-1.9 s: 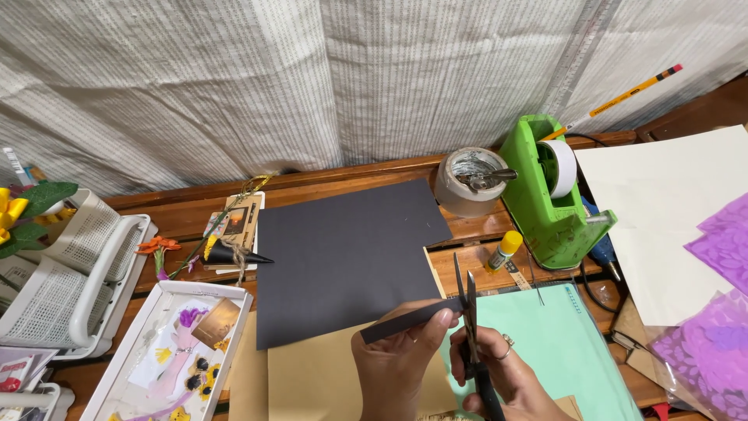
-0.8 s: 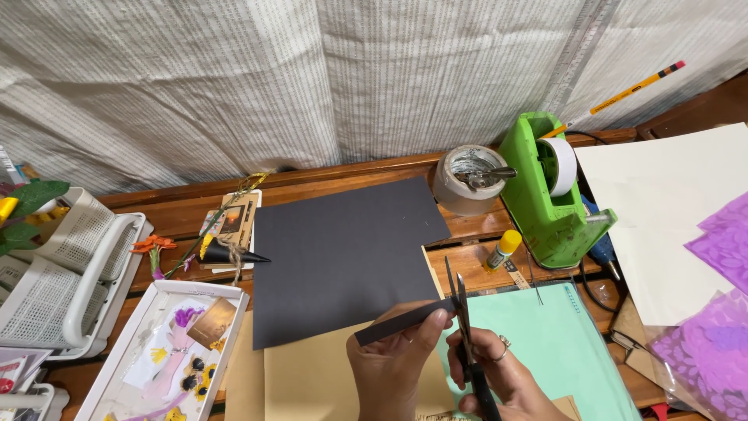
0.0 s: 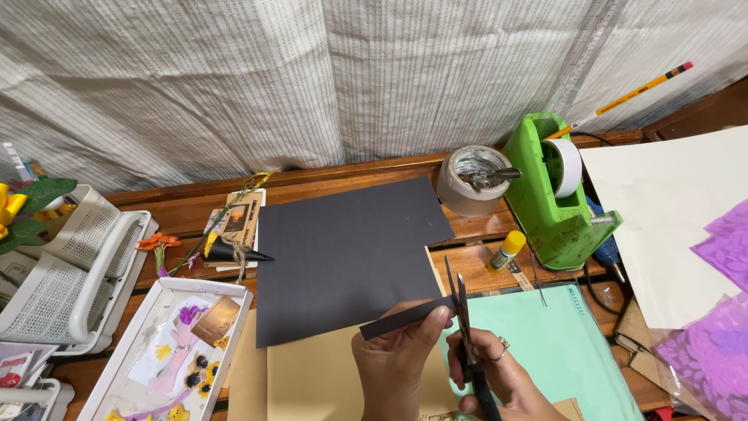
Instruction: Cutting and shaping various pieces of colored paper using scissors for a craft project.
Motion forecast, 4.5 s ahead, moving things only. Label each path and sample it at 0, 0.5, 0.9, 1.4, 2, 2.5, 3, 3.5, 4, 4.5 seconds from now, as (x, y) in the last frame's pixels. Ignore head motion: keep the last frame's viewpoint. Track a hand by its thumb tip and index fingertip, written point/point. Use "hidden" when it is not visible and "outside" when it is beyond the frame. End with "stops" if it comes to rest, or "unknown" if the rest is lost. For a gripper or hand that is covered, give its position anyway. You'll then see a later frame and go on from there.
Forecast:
black-handled scissors: (466, 340) (467, 343) (468, 343) (463, 340) (464, 341) (464, 341) (470, 341) (477, 330) stops
left hand: (444, 313)/(444, 317) (444, 313)/(446, 319) (444, 313)/(443, 325) (442, 308)/(439, 326) (442, 309)/(441, 320) (442, 312)/(441, 314) (445, 312)/(443, 318) (446, 303)/(432, 333) (441, 308)/(443, 308) (441, 309)/(442, 313)
right hand: (462, 396)/(448, 339) (472, 395)/(445, 345) (470, 398)/(446, 341) (461, 394)/(446, 339) (465, 400)/(446, 341) (460, 393)/(448, 340) (481, 403)/(451, 344) (485, 392)/(456, 329) (482, 383)/(456, 334) (477, 382)/(467, 328)

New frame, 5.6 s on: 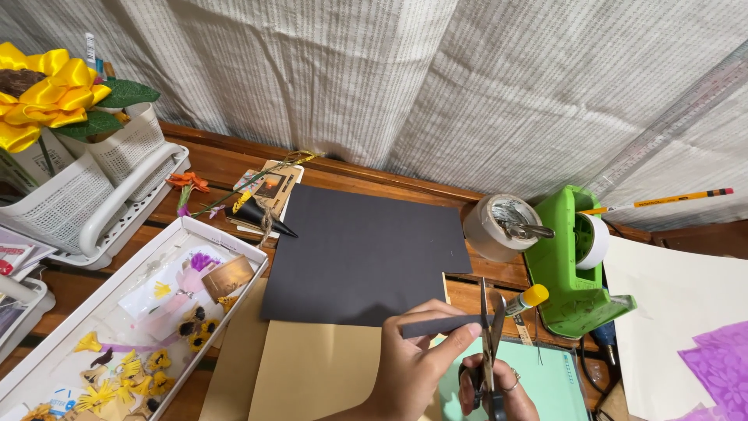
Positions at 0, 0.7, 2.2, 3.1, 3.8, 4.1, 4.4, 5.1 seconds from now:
black-handled scissors: (487, 354) (484, 355) (475, 361) (479, 360) (484, 365) (480, 365) (484, 366) (474, 364)
right hand: (485, 388)/(462, 363) (478, 415)/(469, 357) (464, 415)/(458, 363) (473, 416)/(463, 359) (481, 420)/(459, 361) (474, 416)/(456, 360) (486, 419)/(457, 362) (462, 410)/(452, 358)

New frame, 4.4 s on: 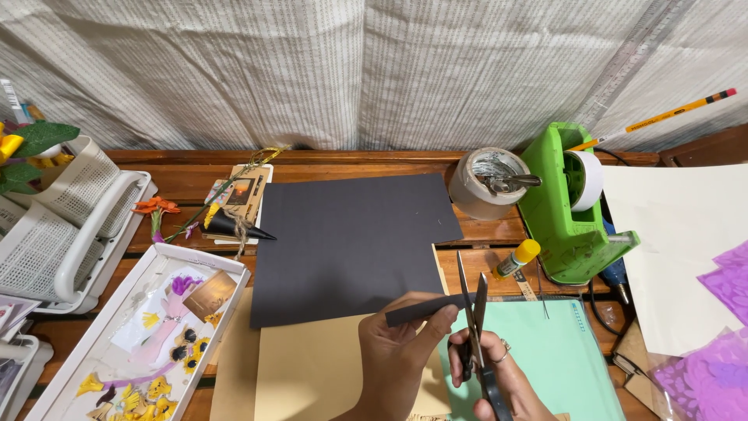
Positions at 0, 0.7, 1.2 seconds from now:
right hand: (478, 397)/(449, 339) (458, 388)/(446, 334) (470, 394)/(447, 337)

